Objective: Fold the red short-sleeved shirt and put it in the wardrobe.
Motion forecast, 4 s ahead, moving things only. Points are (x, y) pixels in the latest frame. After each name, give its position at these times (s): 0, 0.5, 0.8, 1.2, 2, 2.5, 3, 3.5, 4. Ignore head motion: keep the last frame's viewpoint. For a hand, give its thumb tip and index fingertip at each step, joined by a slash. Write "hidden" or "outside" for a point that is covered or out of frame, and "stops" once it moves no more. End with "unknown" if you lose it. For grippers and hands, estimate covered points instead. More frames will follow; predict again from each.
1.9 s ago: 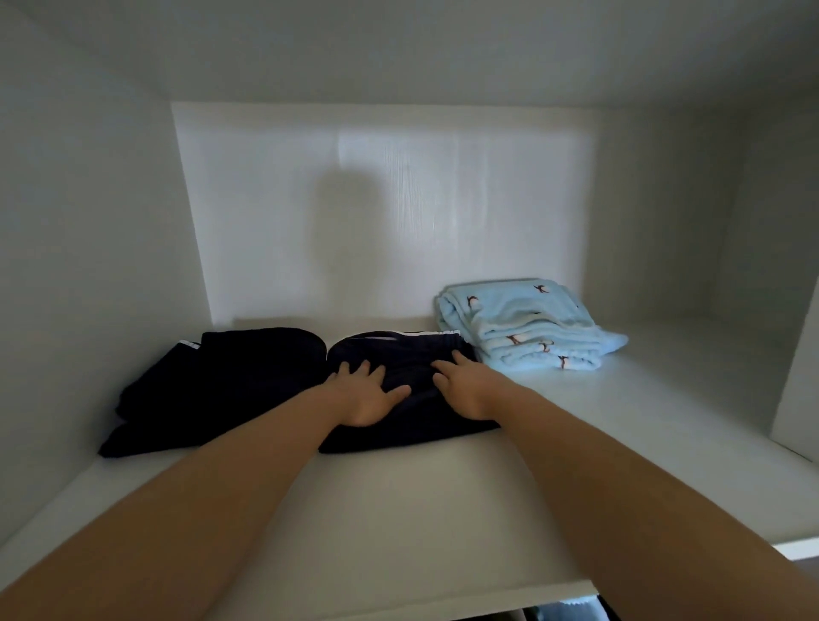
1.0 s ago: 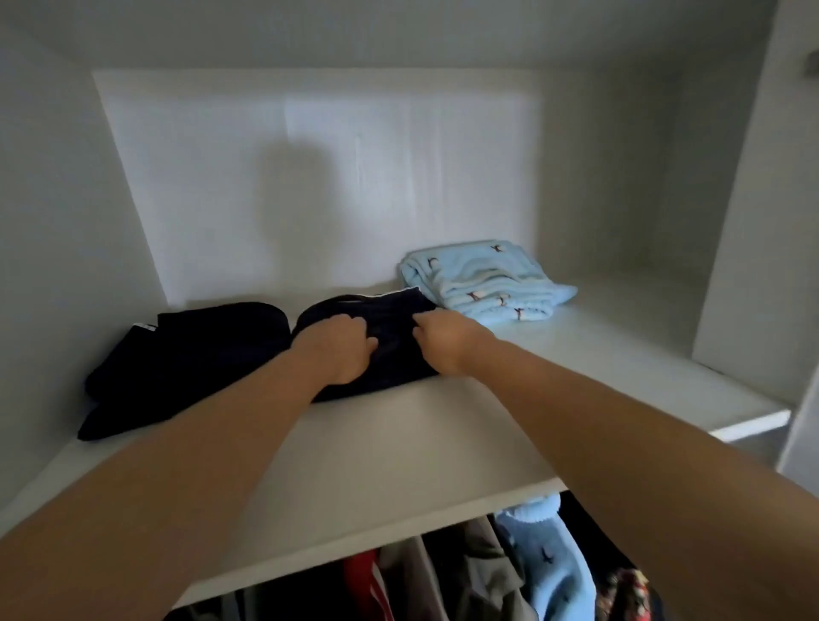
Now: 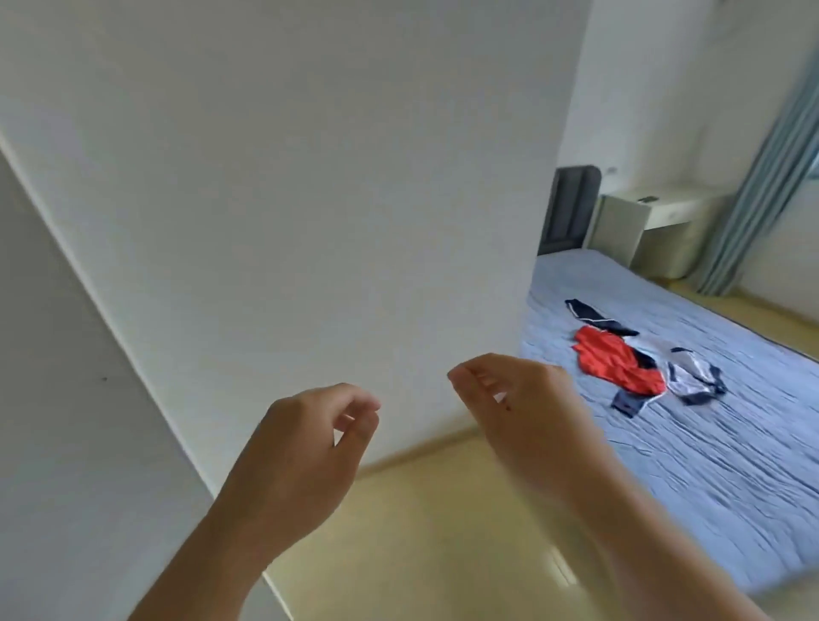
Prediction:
red short-sleeved polo shirt: (614, 360) (614, 360) (614, 360) (614, 360) (614, 360) (614, 360) (614, 360) (625, 346) (634, 320)
left hand: (372, 409)/(382, 410) (658, 330)/(665, 336) (672, 304)/(673, 308) (656, 282)/(657, 284) (623, 295)/(622, 299) (601, 342)/(602, 347) (589, 373)/(594, 376) (608, 343)/(612, 344) (655, 279)/(663, 275)
right hand: (457, 371)/(447, 384) (755, 319)/(741, 335) (746, 297)/(739, 313) (710, 285)/(707, 298) (670, 297)/(666, 306) (633, 339)/(631, 340) (614, 366)/(614, 370) (624, 355)/(623, 361) (668, 303)/(673, 310)

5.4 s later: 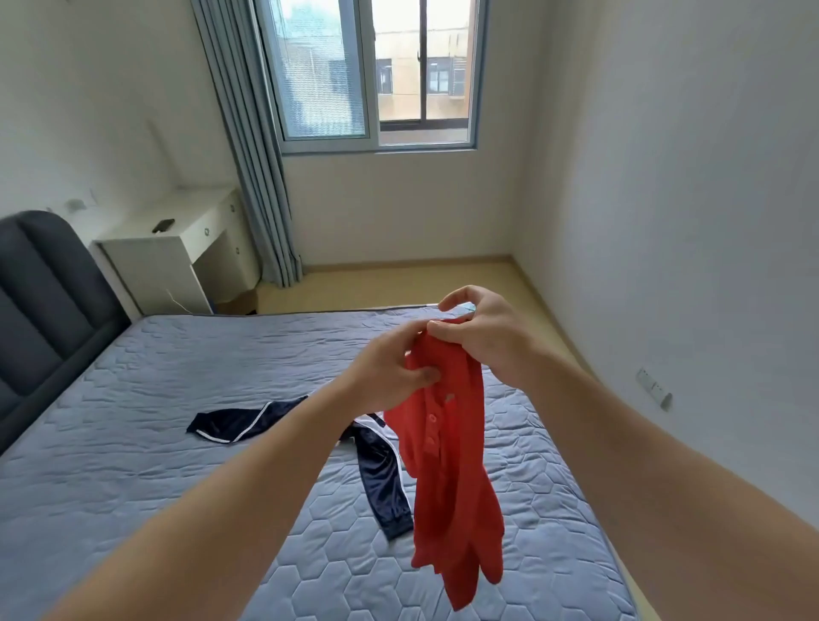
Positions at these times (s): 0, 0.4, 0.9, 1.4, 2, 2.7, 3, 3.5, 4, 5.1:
red short-sleeved polo shirt: (448, 455) (448, 445) (425, 415) (446, 413) (424, 435) (460, 418) (453, 423) (464, 436) (453, 424) (484, 445)
left hand: (431, 378)/(436, 328) (437, 325)/(433, 325) (394, 294)/(392, 289) (389, 286)/(384, 305) (391, 295)/(389, 302) (388, 288)/(396, 301) (378, 278)/(389, 292) (382, 287)/(389, 301) (380, 350)/(376, 343) (403, 354)/(419, 352)
right hand: (427, 324)/(439, 309) (449, 426)/(447, 404) (539, 334)/(537, 331) (553, 328)/(525, 300) (514, 356)/(521, 365) (505, 323)/(498, 345) (539, 361)/(510, 350) (481, 341)/(494, 350) (521, 359)/(527, 362) (540, 385)/(569, 392)

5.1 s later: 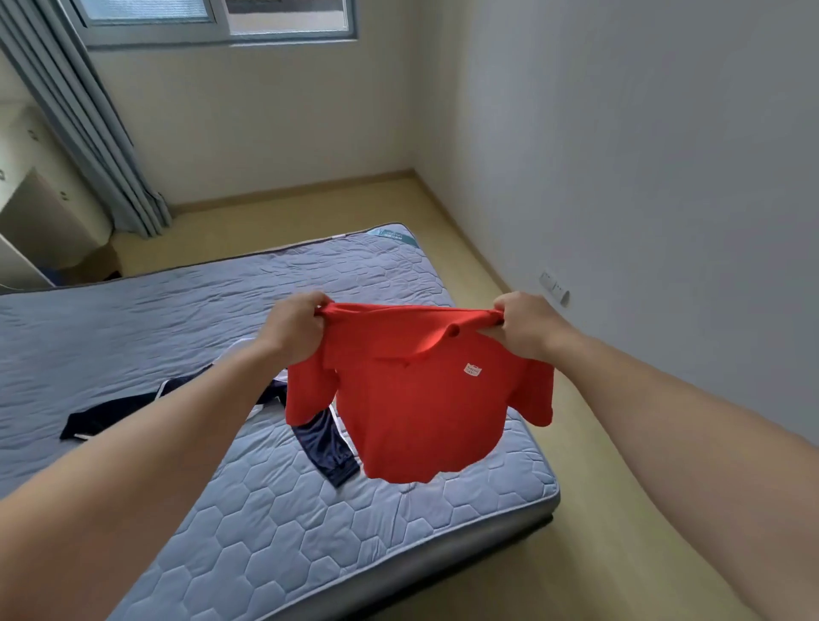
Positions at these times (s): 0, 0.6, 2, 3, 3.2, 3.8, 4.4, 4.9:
red short-sleeved polo shirt: (420, 391) (562, 439) (447, 364) (443, 383) (445, 376) (444, 385) stops
left hand: (313, 318)/(333, 312) (402, 401)/(413, 413) (380, 345)/(378, 350) (458, 359)/(447, 361) (461, 357)/(458, 355) (469, 372)/(461, 369) (463, 368)/(463, 373) (447, 381)/(448, 373)
right hand: (473, 328)/(504, 331) (567, 385)/(586, 386) (439, 326)/(447, 321) (477, 356)/(479, 351) (475, 342)/(477, 343) (482, 353)/(470, 351) (458, 352)/(454, 345) (452, 346)/(451, 349)

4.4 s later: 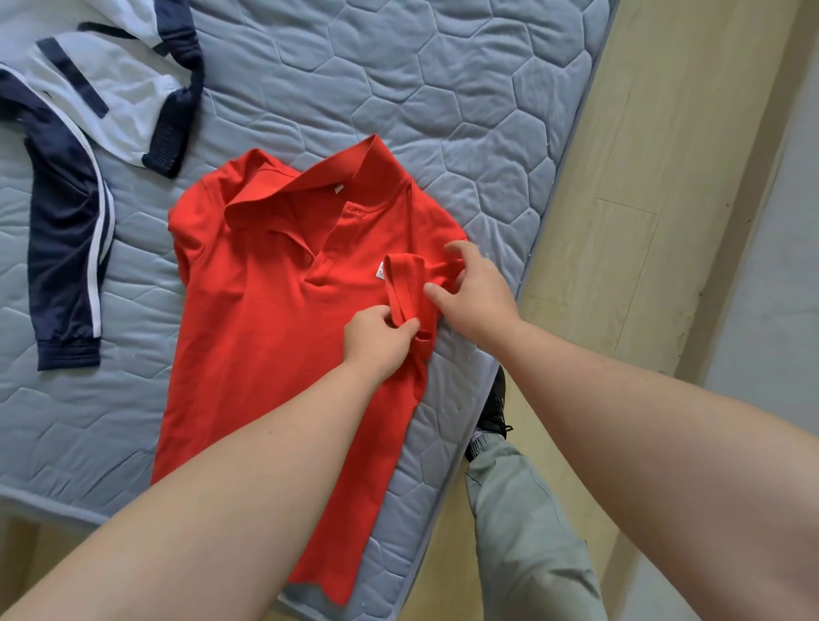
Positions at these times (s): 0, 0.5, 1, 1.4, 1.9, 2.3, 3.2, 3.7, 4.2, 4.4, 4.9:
red short-sleeved polo shirt: (301, 352) (294, 360) (285, 355) (287, 356) (293, 353) (288, 355) (261, 357) stops
left hand: (417, 322)/(409, 331) (352, 327)/(366, 314) (368, 321)/(368, 350) (408, 337)/(392, 331) (343, 294)/(347, 341) (165, 290)/(170, 306) (158, 259)/(165, 262) (125, 253)/(136, 253) (133, 217)/(146, 226) (90, 216)/(119, 229) (142, 253)/(107, 222)
right hand: (428, 284)/(444, 254) (430, 257)/(430, 257) (415, 244)/(425, 243) (417, 236)/(441, 226) (400, 260)/(391, 242) (291, 251)/(291, 233) (232, 275)/(223, 240) (238, 276)/(219, 226) (243, 282)/(220, 227) (242, 284)/(218, 226) (239, 293)/(219, 232)

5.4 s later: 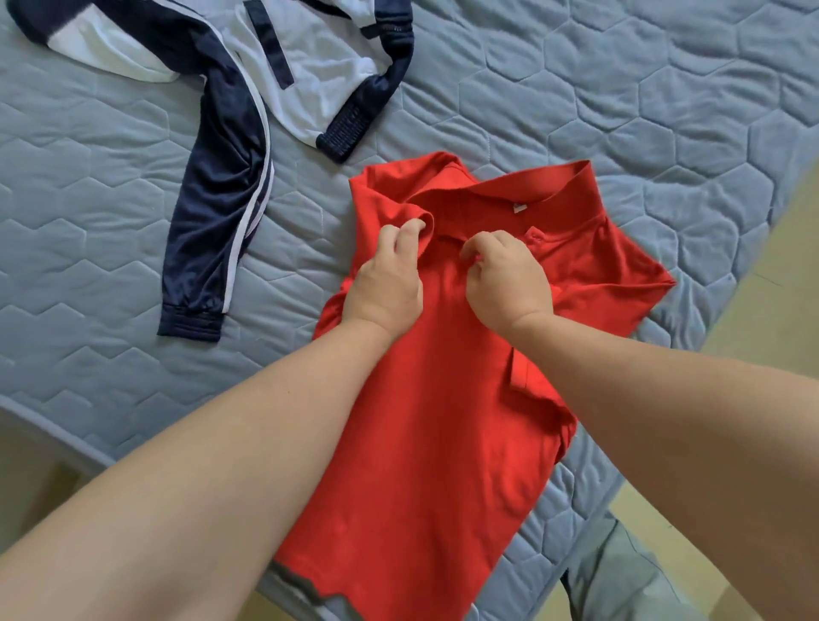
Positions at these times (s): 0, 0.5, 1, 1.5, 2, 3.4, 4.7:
red short-sleeved polo shirt: (442, 378) (451, 377) (464, 358) (459, 357) (456, 356) (379, 483) (384, 481)
left hand: (411, 275)/(416, 224) (437, 216)/(414, 181) (464, 125)/(461, 113) (434, 176)/(415, 156) (414, 194)/(406, 185) (238, 521)/(263, 479) (323, 331)/(312, 328)
right hand: (479, 267)/(465, 256) (594, 246)/(606, 215) (585, 205)/(595, 196) (596, 213)/(617, 228) (592, 222)/(614, 235) (410, 611)/(387, 589) (549, 448)/(538, 457)

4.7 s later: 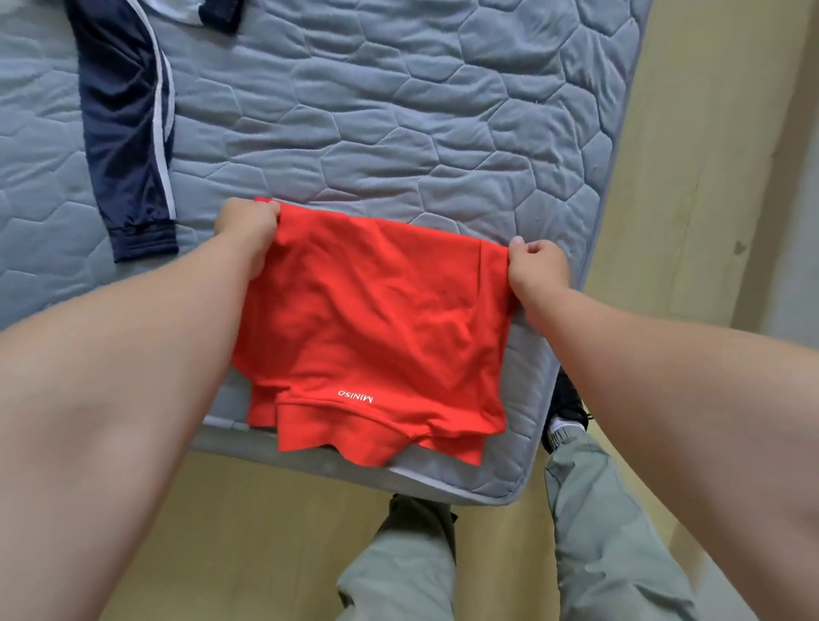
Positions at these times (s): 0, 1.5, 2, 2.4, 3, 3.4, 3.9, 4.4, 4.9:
red short-sleeved polo shirt: (377, 320) (377, 304) (372, 304) (373, 300) (447, 292) (396, 314) (358, 305) (361, 305) (361, 293)
left hand: (274, 207)/(265, 216) (264, 265)/(243, 275) (505, 375)/(466, 354) (491, 368)/(450, 352) (539, 379)/(539, 358) (443, 403)/(453, 392) (302, 364)/(292, 355) (323, 383)/(309, 365) (337, 363)/(308, 368)
right hand: (516, 237)/(510, 254) (500, 250)/(513, 268) (486, 257)/(496, 260) (470, 248)/(476, 257) (616, 200)/(602, 217) (445, 201)/(456, 200) (340, 220)/(337, 238) (301, 285)/(312, 295) (401, 301)/(415, 279)

